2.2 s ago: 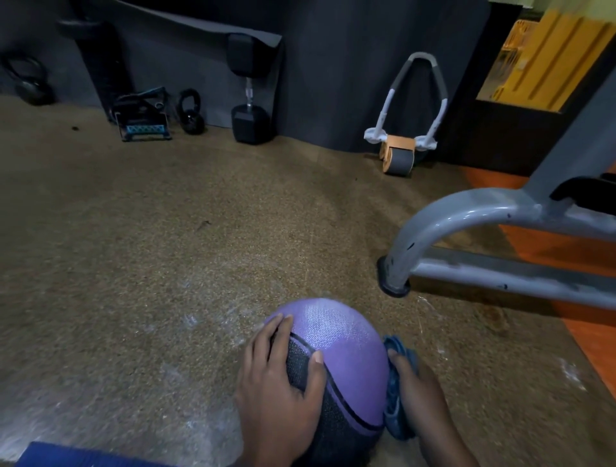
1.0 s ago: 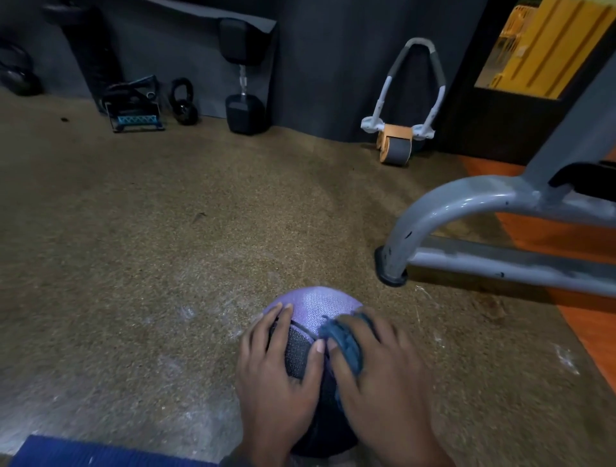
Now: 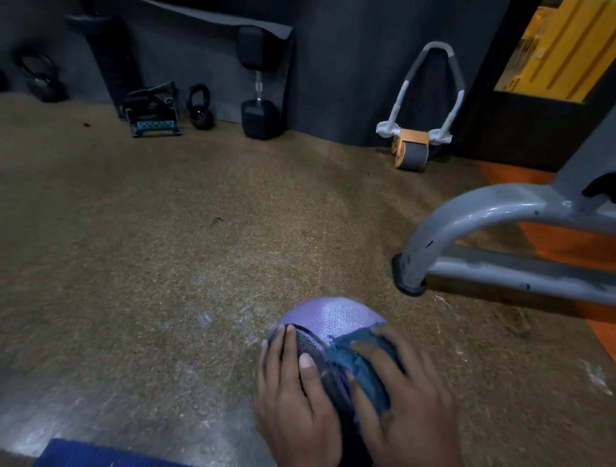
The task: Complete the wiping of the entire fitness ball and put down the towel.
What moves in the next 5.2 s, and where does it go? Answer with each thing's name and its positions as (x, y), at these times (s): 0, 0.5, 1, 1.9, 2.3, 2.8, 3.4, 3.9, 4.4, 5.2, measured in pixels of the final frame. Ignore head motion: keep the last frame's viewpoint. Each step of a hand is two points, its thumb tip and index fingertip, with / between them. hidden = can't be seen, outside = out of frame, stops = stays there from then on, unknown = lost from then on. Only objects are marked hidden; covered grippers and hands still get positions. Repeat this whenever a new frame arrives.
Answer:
purple and black medicine ball: (332, 380) (341, 387) (349, 391) (355, 392) (355, 391) (359, 397) (362, 403) (358, 401) (353, 399) (358, 393)
blue towel: (361, 368) (385, 348) (406, 359) (409, 344) (408, 346) (383, 357) (416, 352) (404, 353) (397, 368) (407, 362)
left hand: (304, 355)/(295, 325) (341, 360)/(332, 329) (349, 366)/(342, 332) (359, 371)/(350, 338) (351, 337)/(342, 308) (353, 347)/(355, 315) (355, 352)/(361, 326) (351, 347)/(357, 321) (350, 345)/(356, 322) (349, 342)/(356, 317)
right hand: (353, 373)/(355, 346) (372, 336)/(367, 322) (394, 339)/(391, 327) (398, 315)/(400, 313) (397, 319)/(400, 319) (368, 355)/(368, 333) (404, 323)/(405, 319) (392, 333)/(391, 320) (383, 357)/(382, 335) (392, 331)/(392, 323)

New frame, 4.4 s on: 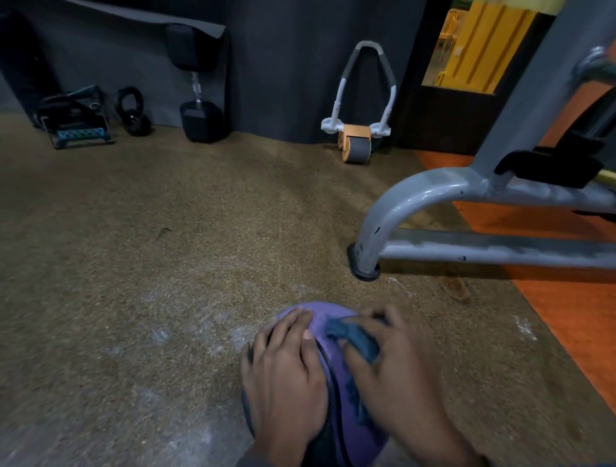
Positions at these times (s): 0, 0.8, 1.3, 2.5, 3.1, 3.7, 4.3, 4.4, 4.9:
purple and black medicine ball: (317, 385) (320, 379) (316, 372) (321, 369) (318, 368) (314, 378) (305, 382) (306, 384) (309, 390)
blue towel: (353, 349) (363, 341) (352, 339) (359, 330) (367, 342) (356, 360) (343, 347) (353, 332) (352, 323)
left hand: (308, 334)/(313, 312) (307, 331)/(313, 308) (305, 331)/(313, 309) (306, 335)/(312, 313) (290, 326)/(292, 302) (310, 316)/(302, 293) (302, 326)/(296, 300) (301, 329)/(295, 301) (309, 340)/(304, 312)
right hand: (339, 341)/(337, 320) (347, 315)/(346, 308) (336, 328)/(336, 313) (346, 303)/(348, 299) (351, 319)/(352, 318) (345, 372)/(344, 338) (332, 340)/(329, 311) (342, 309)/(342, 308) (337, 299)/(338, 307)

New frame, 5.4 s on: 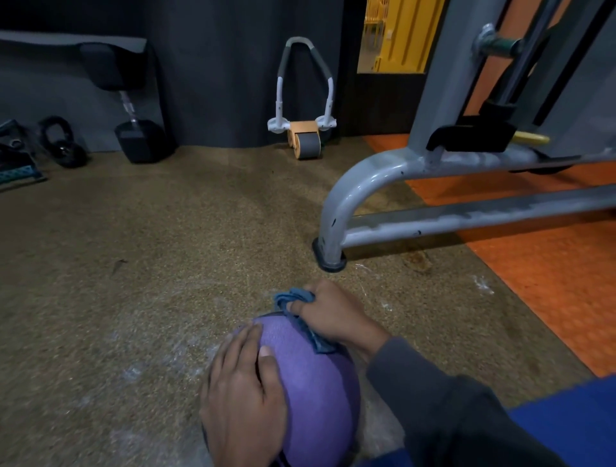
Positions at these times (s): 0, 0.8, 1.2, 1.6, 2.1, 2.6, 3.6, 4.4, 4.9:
purple and black medicine ball: (281, 393) (257, 393) (254, 403) (249, 410) (250, 413) (250, 418) (249, 425) (250, 405) (248, 396)
blue towel: (305, 316) (297, 357) (303, 352) (300, 333) (287, 326) (269, 324) (263, 328) (292, 319) (309, 325)
left hand: (270, 352)/(265, 320) (259, 329)/(249, 312) (254, 330)/(247, 315) (240, 331)/(234, 315) (242, 335)/(242, 317) (247, 342)/(234, 315) (247, 356)/(232, 321) (224, 323)/(221, 333) (264, 312)/(267, 297)
right hand: (287, 301)/(298, 307) (285, 361)/(283, 325) (291, 347)/(289, 326) (287, 318)/(288, 322) (275, 317)/(273, 320) (255, 318)/(259, 323) (247, 320)/(258, 328) (278, 307)/(276, 317) (296, 315)/(295, 320)

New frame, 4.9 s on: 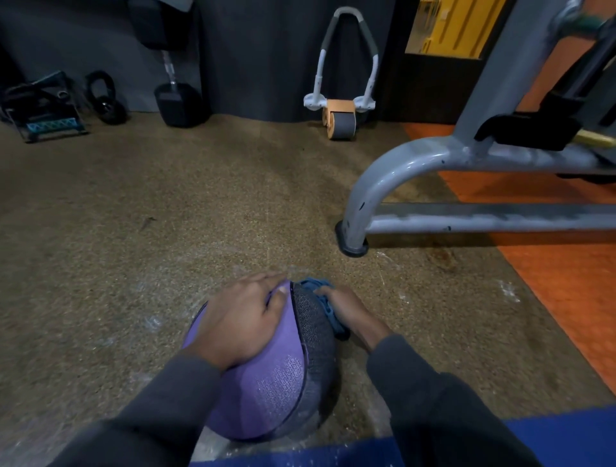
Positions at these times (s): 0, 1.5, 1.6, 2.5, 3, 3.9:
purple and black medicine ball: (261, 360) (264, 351) (261, 348) (256, 352) (255, 353) (246, 351)
blue towel: (325, 304) (324, 290) (326, 305) (311, 296) (308, 284) (303, 298)
left hand: (285, 283)/(289, 270) (285, 290)/(297, 273) (280, 283)/(293, 270) (264, 286)/(269, 270) (282, 290)/(285, 270) (257, 287)/(264, 271)
right hand: (313, 292)/(311, 297) (322, 278)/(319, 290) (324, 296)/(323, 293) (305, 279)/(308, 277) (306, 273)/(305, 274) (299, 285)/(298, 277)

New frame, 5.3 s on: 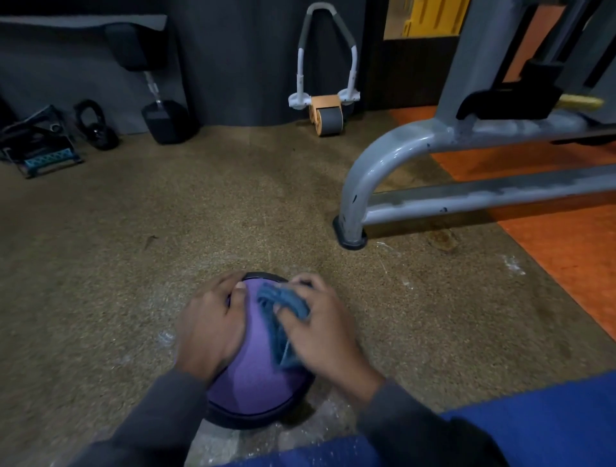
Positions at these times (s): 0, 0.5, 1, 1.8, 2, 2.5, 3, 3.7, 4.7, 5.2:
purple and black medicine ball: (250, 350) (250, 358) (250, 358) (251, 369) (246, 369) (249, 378) (260, 361) (245, 348) (252, 351) (256, 354)
blue towel: (282, 320) (272, 298) (273, 305) (326, 326) (292, 336) (333, 367) (335, 346) (284, 324) (264, 305) (268, 301)
left hand: (238, 284)/(243, 272) (240, 295)/(247, 279) (240, 295)/(246, 281) (250, 321)/(253, 299) (241, 322)/(245, 299) unknown
right hand: (276, 306)/(274, 285) (261, 280)/(261, 278) (266, 290)/(265, 274) (321, 309)/(316, 315) (283, 329)/(286, 303) (323, 340)/(316, 348) (323, 319)/(311, 324) (275, 339)/(274, 304) (262, 312)/(263, 287) (265, 305)/(267, 288)

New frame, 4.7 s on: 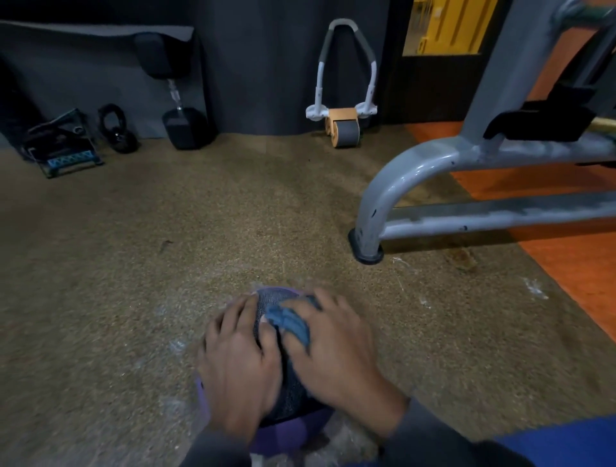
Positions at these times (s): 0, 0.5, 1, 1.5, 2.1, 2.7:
purple and black medicine ball: (271, 370) (276, 373) (280, 369) (280, 373) (281, 358) (277, 361)
blue towel: (289, 324) (293, 319) (326, 302) (317, 302) (386, 338) (387, 359)
left hand: (265, 320)/(257, 297) (275, 325)/(267, 303) (282, 317)/(269, 292) (280, 322)/(270, 295) (280, 295)/(273, 279) (275, 292)/(266, 277)
right hand: (284, 329)/(286, 303) (289, 322)/(289, 304) (311, 277)/(312, 282) (303, 280)/(304, 284) (377, 315)/(387, 303) (321, 283)/(319, 266)

